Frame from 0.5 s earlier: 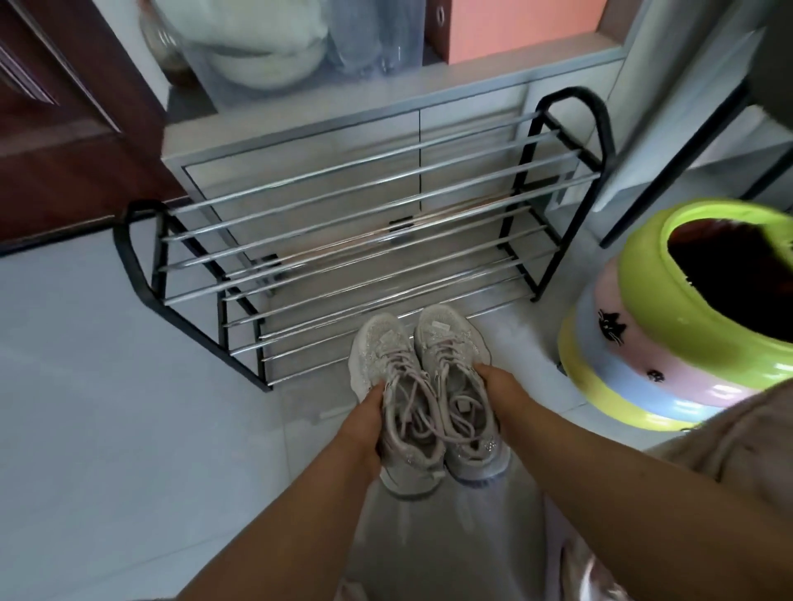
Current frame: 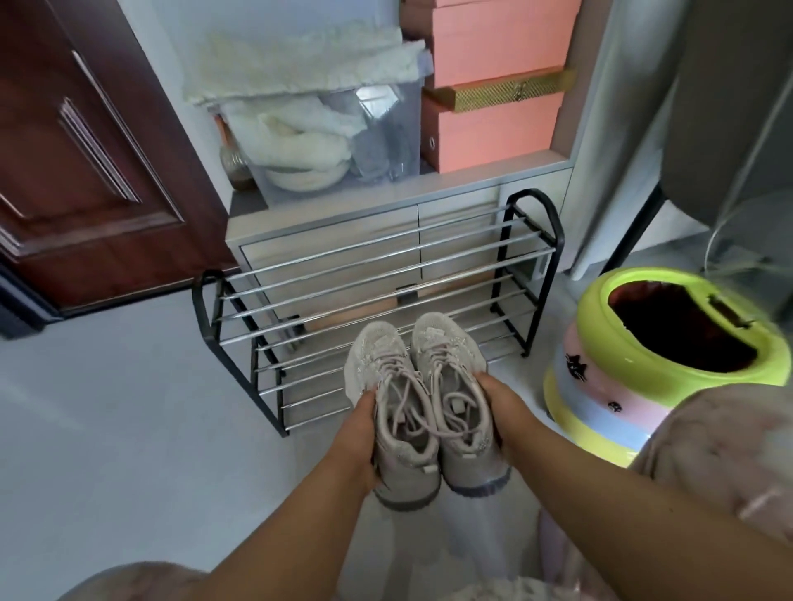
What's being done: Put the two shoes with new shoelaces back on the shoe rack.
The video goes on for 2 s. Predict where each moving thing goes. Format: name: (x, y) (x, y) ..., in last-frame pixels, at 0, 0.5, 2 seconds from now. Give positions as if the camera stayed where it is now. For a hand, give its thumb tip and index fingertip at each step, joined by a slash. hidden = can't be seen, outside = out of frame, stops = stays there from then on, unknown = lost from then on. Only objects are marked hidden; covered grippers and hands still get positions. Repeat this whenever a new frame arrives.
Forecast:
light grey laced sneaker: (394, 413) (376, 355) (357, 261)
light grey laced sneaker: (460, 403) (448, 345) (411, 251)
left hand: (386, 380)/(416, 398) (397, 352)/(374, 341) (339, 234)/(346, 255)
right hand: (468, 372)/(447, 389) (456, 320)/(447, 321) (408, 216)/(404, 234)

